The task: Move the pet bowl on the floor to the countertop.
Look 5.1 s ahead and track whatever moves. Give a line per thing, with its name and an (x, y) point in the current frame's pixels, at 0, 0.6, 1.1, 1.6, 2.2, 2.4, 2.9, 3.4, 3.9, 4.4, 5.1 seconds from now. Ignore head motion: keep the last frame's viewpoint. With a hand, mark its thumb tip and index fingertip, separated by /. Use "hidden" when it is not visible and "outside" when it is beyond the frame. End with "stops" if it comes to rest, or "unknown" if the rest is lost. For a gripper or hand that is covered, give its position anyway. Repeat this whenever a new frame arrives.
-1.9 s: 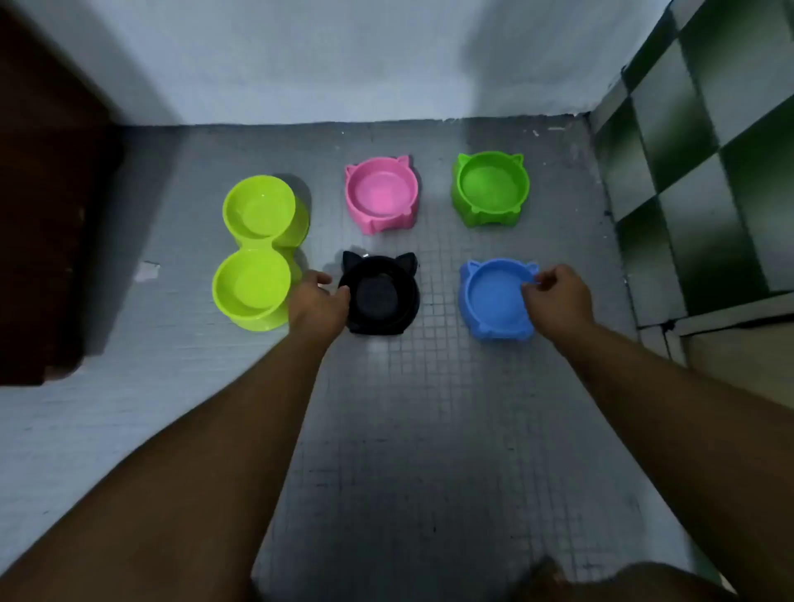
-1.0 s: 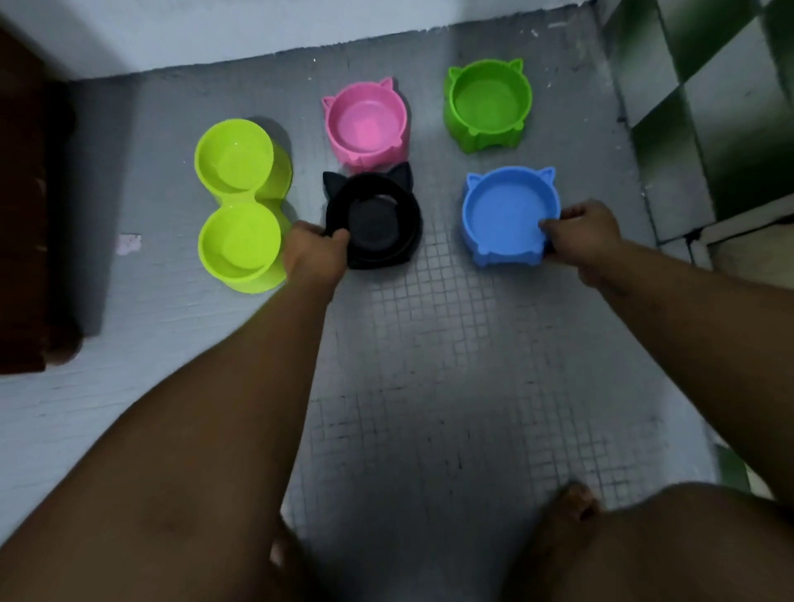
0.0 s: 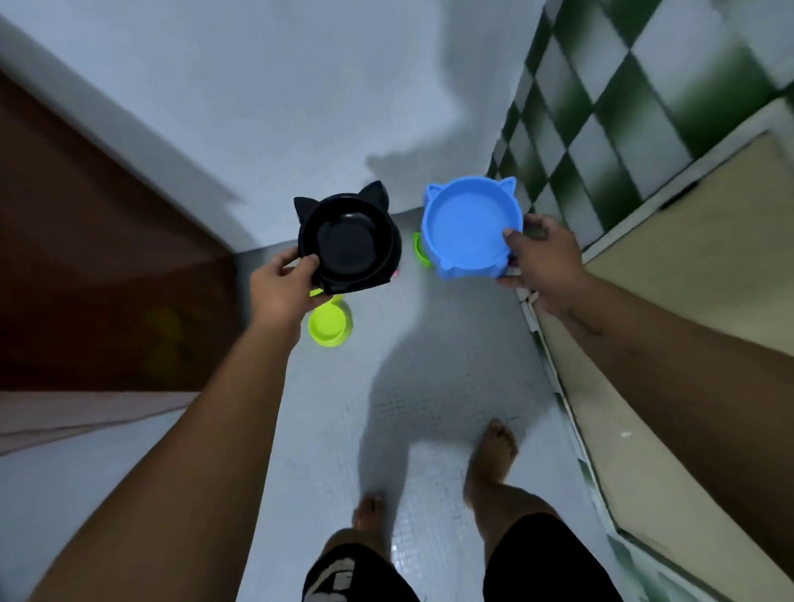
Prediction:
black cat-ear pet bowl: (349, 241) (408, 284) outside hidden hidden hidden hidden hidden hidden hidden hidden
blue cat-ear pet bowl: (470, 226) (662, 342) hidden hidden hidden hidden hidden hidden hidden hidden hidden
left hand: (315, 262)/(311, 260) (338, 299)/(338, 287) outside unknown
right hand: (504, 230)/(516, 222) (750, 390)/(771, 382) unknown

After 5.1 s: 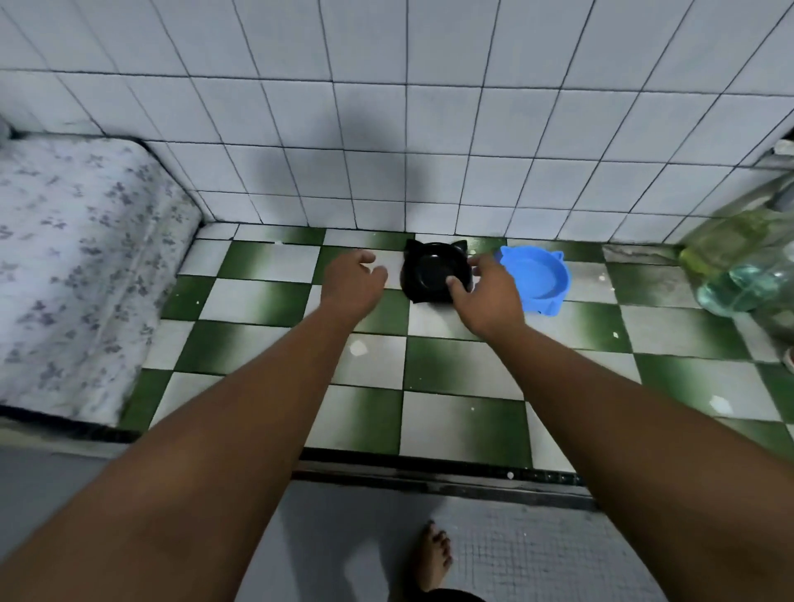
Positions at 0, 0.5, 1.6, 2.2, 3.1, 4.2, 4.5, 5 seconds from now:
left hand: (379, 267)/(372, 257) (69, 391)/(72, 384) outside outside outside outside outside outside
right hand: (451, 277)/(470, 265) (173, 381)/(190, 354) outside outside outside outside outside outside

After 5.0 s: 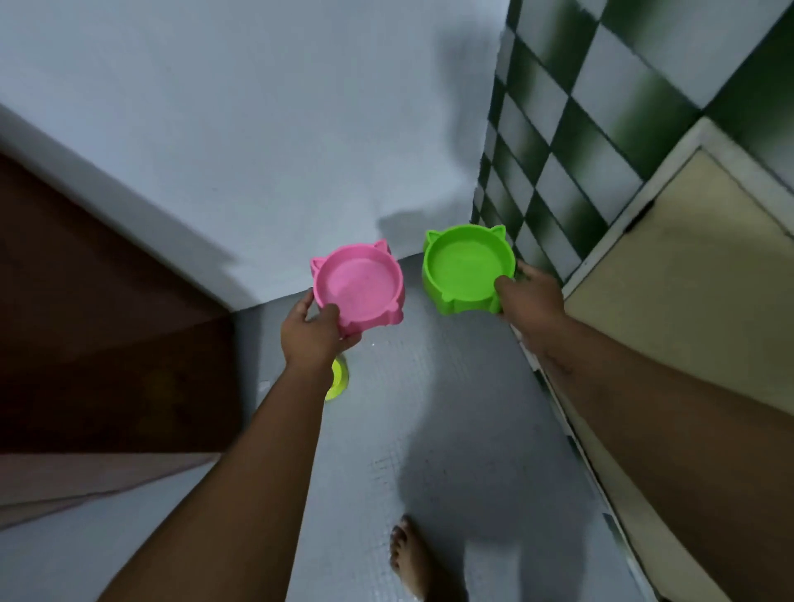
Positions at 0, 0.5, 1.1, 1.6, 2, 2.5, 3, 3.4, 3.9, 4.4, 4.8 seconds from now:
pink cat-ear pet bowl: (359, 287) (440, 428) outside hidden hidden hidden hidden hidden hidden hidden hidden
green cat-ear pet bowl: (468, 267) (660, 408) hidden hidden hidden hidden hidden hidden hidden hidden hidden
left hand: (336, 315)/(315, 294) (400, 460)/(362, 416) outside unknown
right hand: (496, 280)/(500, 265) (696, 407)/(668, 348) outside unknown

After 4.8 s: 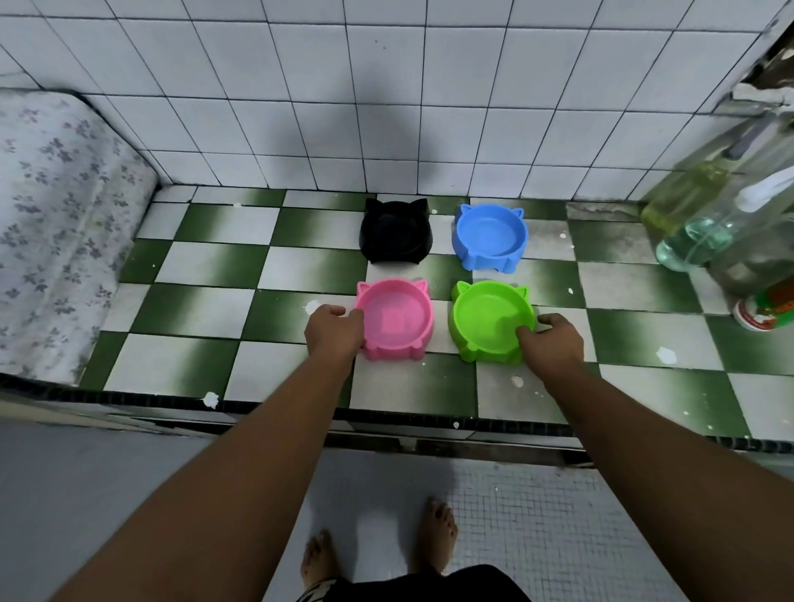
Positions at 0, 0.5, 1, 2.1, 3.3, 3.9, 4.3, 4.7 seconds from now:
green cat-ear pet bowl: (493, 320) (450, 328) (450, 328) hidden hidden hidden hidden hidden
left hand: (356, 313)/(344, 309) (340, 286)/(327, 279) (130, 344)/(124, 347) outside outside outside outside outside
right hand: (520, 328)/(537, 320) (447, 279)/(451, 273) (227, 300)/(235, 284) outside outside outside outside outside

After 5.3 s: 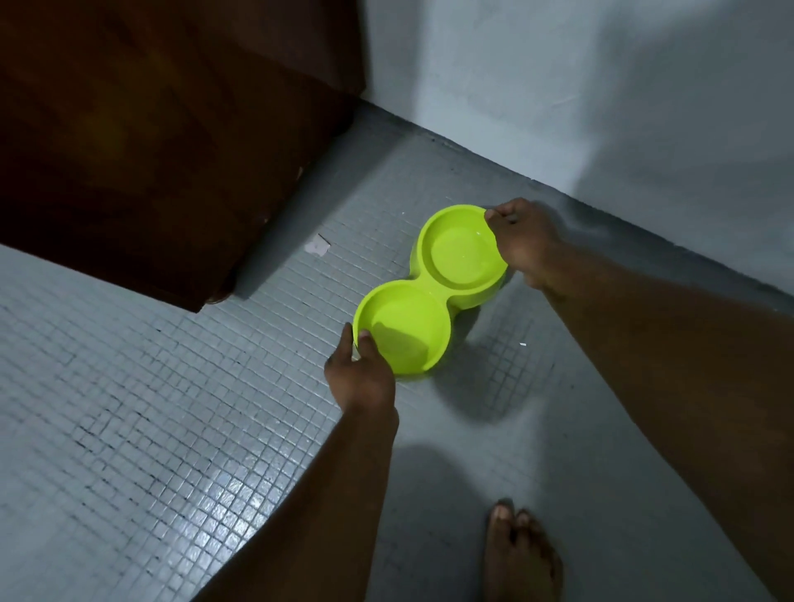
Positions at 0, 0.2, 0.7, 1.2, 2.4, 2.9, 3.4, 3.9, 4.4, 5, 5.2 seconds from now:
lime double pet bowl: (431, 289) (433, 280) (484, 248) hidden hidden hidden hidden hidden hidden hidden hidden
left hand: (360, 325)/(350, 318) (349, 322)/(337, 312) (221, 265)/(255, 221) unknown
right hand: (486, 209)/(489, 218) (511, 200)/(505, 213) (757, 169)/(755, 182) unknown

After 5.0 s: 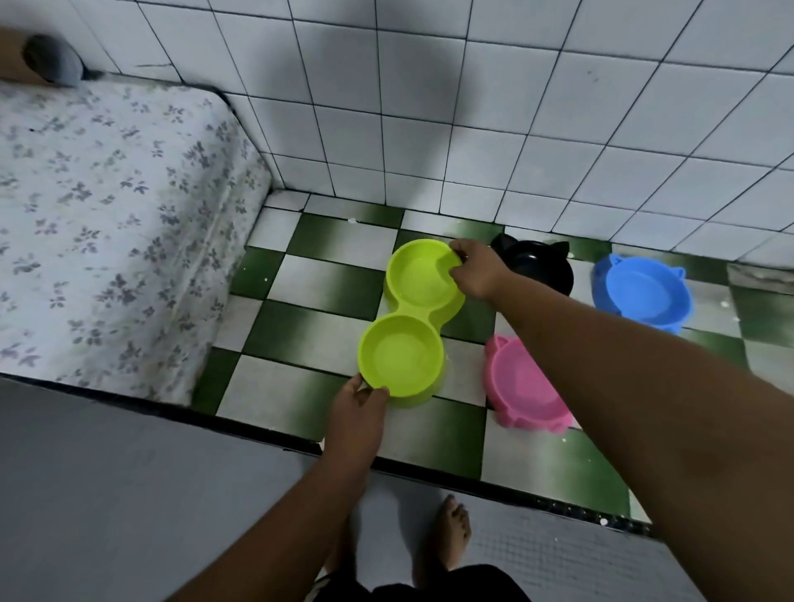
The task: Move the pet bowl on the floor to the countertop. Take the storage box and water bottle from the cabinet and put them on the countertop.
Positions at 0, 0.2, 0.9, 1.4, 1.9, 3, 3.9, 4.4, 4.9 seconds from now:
blue storage box with handle: (362, 415) (362, 415) (362, 415) (362, 415) (362, 415) (362, 415) (366, 401) (367, 397) (346, 490)
left hand: (391, 385)/(384, 368) (391, 394)/(388, 374) (392, 393)/(382, 373) (352, 350)/(342, 332) (367, 314)/(366, 292) (327, 540)/(329, 528) (336, 409)/(326, 392) (321, 410)/(325, 400) (290, 497)/(288, 485)
right hand: (457, 273)/(450, 249) (455, 271)/(453, 242) (451, 274)/(453, 247) (439, 254)/(453, 226) (428, 322)/(449, 292) (398, 570)/(395, 549) (386, 433)/(398, 425) (389, 432)/(398, 419) (395, 512)/(388, 520)

